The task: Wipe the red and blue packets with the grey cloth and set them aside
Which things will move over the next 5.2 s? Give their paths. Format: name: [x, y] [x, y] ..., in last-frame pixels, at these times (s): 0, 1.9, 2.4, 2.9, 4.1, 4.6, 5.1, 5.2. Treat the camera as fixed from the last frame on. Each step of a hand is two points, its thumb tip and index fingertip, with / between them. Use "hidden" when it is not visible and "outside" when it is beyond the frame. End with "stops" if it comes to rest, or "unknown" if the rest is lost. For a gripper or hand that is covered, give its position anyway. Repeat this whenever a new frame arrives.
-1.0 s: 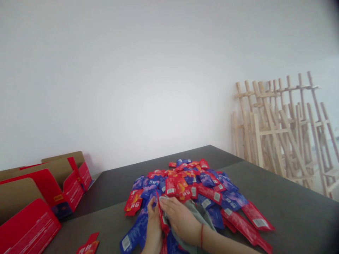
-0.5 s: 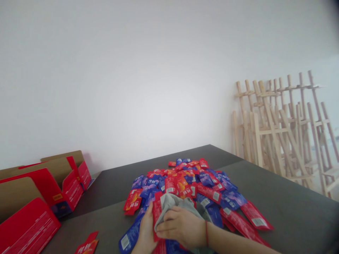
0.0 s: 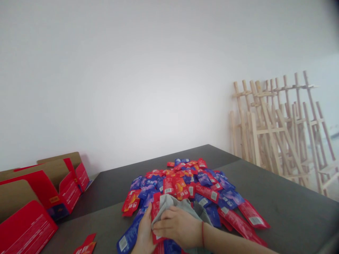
grey cloth: [176, 210] [197, 217] [194, 213] [185, 210] [190, 219] [187, 215] [196, 221] [195, 221]
red packet: [156, 219] [91, 247] stops
blue packet: [130, 236] [142, 229] [166, 207] [160, 208] [159, 212] [161, 225] [163, 238] [158, 236]
left hand: [158, 203]/[167, 199] [140, 225]/[139, 226] [168, 209]/[169, 203] [160, 205]/[166, 199] [159, 204]/[161, 203] unknown
right hand: [161, 243]/[152, 237] [175, 220]/[167, 212] [171, 220]/[160, 208] [169, 237]/[158, 228] [177, 227]/[159, 208] [170, 236]/[154, 217] [163, 232]/[152, 214] outside/[154, 219]

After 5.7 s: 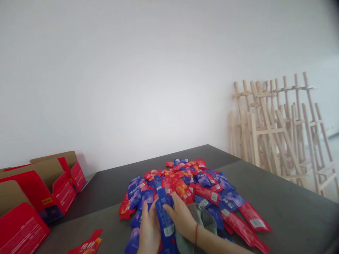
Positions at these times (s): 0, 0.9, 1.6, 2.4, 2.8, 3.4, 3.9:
grey cloth: [199, 222] [202, 252] [192, 231] [192, 229] [206, 231] [202, 236] [195, 224]
blue packet: [165, 212] [165, 234] [170, 235] [167, 227] [164, 211] [169, 223] [166, 219]
left hand: [156, 202]/[162, 197] [164, 234]/[162, 225] [170, 226]/[172, 220] [165, 213]/[173, 209] [163, 215]/[166, 214] [169, 223]/[170, 231] [168, 224]/[170, 229]
right hand: [163, 210]/[163, 200] outside [181, 228]/[168, 220] outside [197, 210]/[182, 202] [190, 228]/[178, 217] outside/[174, 248]

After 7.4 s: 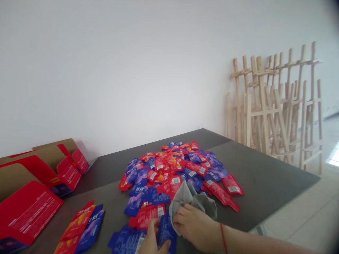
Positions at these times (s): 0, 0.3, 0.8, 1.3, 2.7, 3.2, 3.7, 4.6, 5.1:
grey cloth: [191, 202] [194, 201] [194, 200] [196, 199] [195, 210] [192, 216] [201, 201] [195, 192] [194, 187]
blue packet: hidden [168, 231] [170, 230] [171, 230] hidden hidden hidden [169, 214] [170, 199]
right hand: [178, 235]/[178, 231] [182, 230]/[181, 225] [181, 229]/[181, 223] [184, 235]/[182, 229] [181, 250]/[179, 242] outside [186, 226]/[183, 219] [170, 216]/[167, 208] [175, 198]/[171, 197]

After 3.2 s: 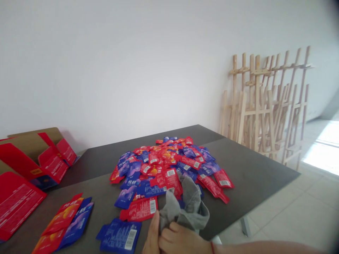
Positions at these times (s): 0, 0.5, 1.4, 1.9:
grey cloth: [184, 209] [194, 194] [188, 186] [187, 182]
blue packet: hidden hidden [161, 208] [163, 193]
right hand: outside/[166, 247] [178, 218]/[175, 212] [163, 209]/[160, 201] [168, 192]/[164, 191]

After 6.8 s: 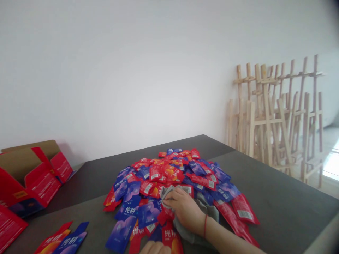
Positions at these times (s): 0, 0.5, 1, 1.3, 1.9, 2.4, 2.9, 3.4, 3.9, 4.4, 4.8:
grey cloth: [193, 213] [199, 222] [200, 229] [203, 221] [208, 226] [207, 225] [205, 224] [211, 225] [197, 229] [195, 230] [195, 220]
red packet: [172, 239] outside [170, 253] outside outside outside outside outside [153, 221] [159, 252] [164, 248]
right hand: [172, 208]/[161, 205] outside outside [177, 246]/[169, 234] outside outside outside/[174, 245] [179, 243]/[170, 228] outside/[155, 253] outside/[152, 240] [165, 234]/[158, 225]

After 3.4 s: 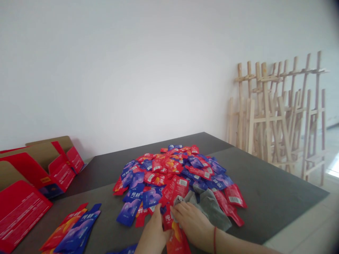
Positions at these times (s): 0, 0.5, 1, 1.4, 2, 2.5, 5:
grey cloth: [206, 209] [192, 210] [191, 211] [191, 204] [189, 204] [193, 208] [197, 207]
red packet: [175, 234] [155, 203] [160, 226] [164, 223] [165, 224] [150, 216] [98, 228]
blue packet: [126, 250] hidden hidden hidden hidden hidden [174, 226]
left hand: [168, 233]/[164, 207] [156, 204]/[154, 207] [159, 200]/[164, 197] [159, 201]/[165, 197] [159, 201]/[165, 198] [147, 197]/[153, 196] [166, 225]/[166, 219]
right hand: [177, 222]/[170, 211] [165, 231]/[157, 226] [158, 229]/[154, 218] [165, 214]/[160, 207] [163, 218]/[158, 209] [176, 237]/[175, 235] [192, 217]/[175, 202]

